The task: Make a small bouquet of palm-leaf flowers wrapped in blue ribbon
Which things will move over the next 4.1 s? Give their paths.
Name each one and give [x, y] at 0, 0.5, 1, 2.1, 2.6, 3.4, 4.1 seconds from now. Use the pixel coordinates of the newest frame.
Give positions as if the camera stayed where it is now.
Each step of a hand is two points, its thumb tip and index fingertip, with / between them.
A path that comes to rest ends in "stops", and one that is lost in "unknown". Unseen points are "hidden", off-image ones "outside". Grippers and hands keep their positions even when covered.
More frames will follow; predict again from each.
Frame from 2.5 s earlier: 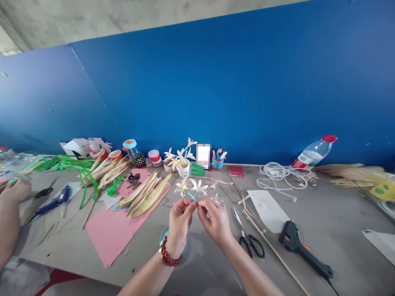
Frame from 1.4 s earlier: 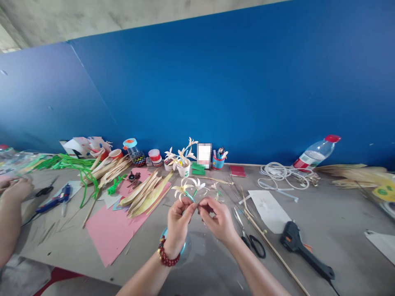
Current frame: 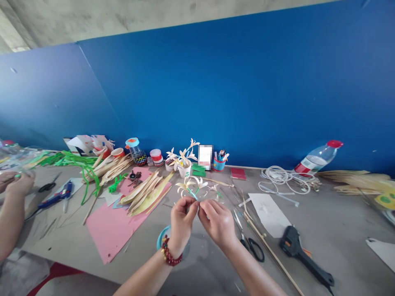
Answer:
white palm-leaf flower bunch with ribbon-wrapped stem: [192, 191] [192, 191] [193, 193] [197, 196] [193, 200] [189, 201] [189, 203]
left hand: [198, 201]/[196, 206] [198, 203]/[196, 208] [198, 205]/[197, 212] [197, 207]/[199, 211] [196, 208]/[195, 214] [195, 206]/[194, 214] [198, 209]/[195, 215]
right hand: [202, 206]/[201, 215] [205, 210]/[200, 212] [203, 204]/[203, 212] [200, 206]/[203, 218] [204, 208]/[205, 218] [204, 212]/[203, 218] [206, 218]/[205, 222]

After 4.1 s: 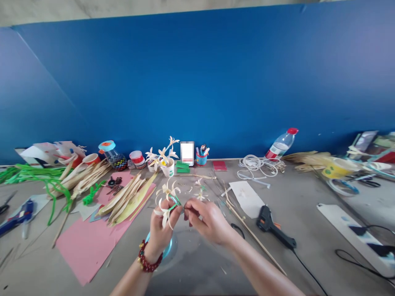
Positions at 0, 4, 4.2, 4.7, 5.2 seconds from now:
right hand: [188, 214]/[187, 218] [200, 211]/[196, 210] [187, 210]/[187, 220] [191, 212]/[192, 219] [192, 212]/[194, 219]

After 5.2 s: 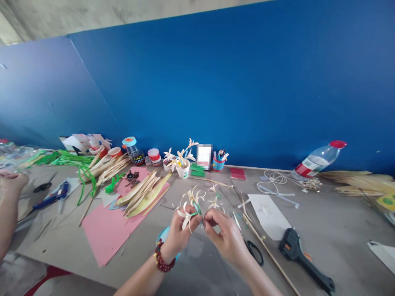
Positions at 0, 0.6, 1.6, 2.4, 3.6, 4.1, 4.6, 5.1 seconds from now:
white palm-leaf flower bunch with ribbon-wrapped stem: [193, 206] [195, 208] [194, 206] [191, 206] [206, 205] [220, 199] [222, 204] [216, 201]
left hand: [200, 216]/[195, 219] [202, 216]/[199, 219] [203, 214]/[199, 217] [199, 214]/[195, 215] [216, 223]/[213, 221] [228, 219]/[219, 216] [230, 226]/[217, 225] [217, 219]/[211, 222]
right hand: [207, 221]/[209, 229] [207, 214]/[206, 216] [207, 220]/[209, 225] [204, 216]/[204, 225] [216, 221]/[214, 212] [230, 219]/[232, 212] [227, 223]/[226, 220] [215, 215]/[216, 214]

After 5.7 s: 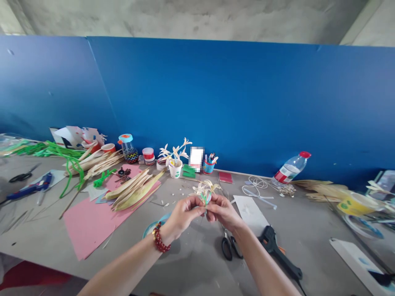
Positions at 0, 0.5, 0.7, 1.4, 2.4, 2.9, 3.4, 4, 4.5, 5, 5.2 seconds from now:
left hand: [210, 207]/[206, 211] [209, 206]/[204, 212] [207, 207]/[202, 211] [206, 206]/[201, 211] [199, 211]/[200, 212] [198, 210]/[199, 210] [199, 206]/[200, 210] [194, 207]/[197, 209] [196, 206]/[198, 209] [194, 203]/[195, 203] [194, 203]/[195, 203]

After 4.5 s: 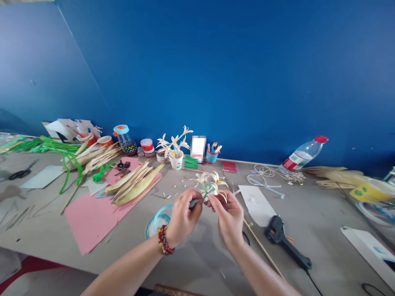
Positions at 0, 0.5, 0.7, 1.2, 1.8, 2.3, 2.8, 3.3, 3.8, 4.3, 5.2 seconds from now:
white palm-leaf flower bunch with ribbon-wrapped stem: [208, 187] [205, 186] [205, 185] [204, 185] [204, 184] [204, 184] [204, 184] [196, 189] [194, 187] [198, 190] [193, 186]
left hand: [198, 201]/[202, 204] [197, 198]/[198, 198] [196, 198]/[197, 198] [195, 196]/[197, 196] [199, 195]/[197, 199] [201, 196]/[199, 200] [203, 197]/[200, 202] [198, 204]/[199, 209] [197, 203]/[197, 203] [200, 204]/[199, 207] [197, 202]/[194, 206]
right hand: [211, 195]/[213, 198] [210, 197]/[213, 201] [209, 197]/[213, 201] [209, 196]/[213, 201] [205, 198]/[205, 198] [204, 198]/[204, 198] [205, 198]/[206, 199] [207, 209]/[207, 209] [202, 211]/[200, 211] [205, 204]/[204, 204] [220, 197]/[218, 199]

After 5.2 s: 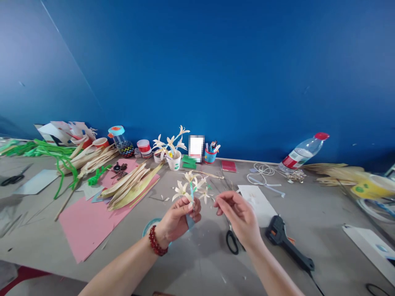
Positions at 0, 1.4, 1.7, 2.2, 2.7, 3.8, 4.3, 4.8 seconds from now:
white palm-leaf flower bunch with ribbon-wrapped stem: [191, 189] [185, 191] stops
single white palm-leaf flower: hidden [209, 181] [206, 178] [207, 194] [194, 190] [197, 191] [199, 195] [197, 192]
left hand: [195, 206]/[192, 210] [187, 210]/[187, 212] [186, 211]/[186, 213] [187, 211]/[186, 215] [186, 211]/[187, 217] [186, 210]/[188, 216] [187, 210]/[187, 215] [187, 209]/[190, 212]
right hand: [218, 200]/[217, 202] [212, 185]/[212, 186] [210, 183]/[212, 184] [205, 202]/[210, 204] [190, 200]/[195, 206] [190, 205]/[194, 207] stops

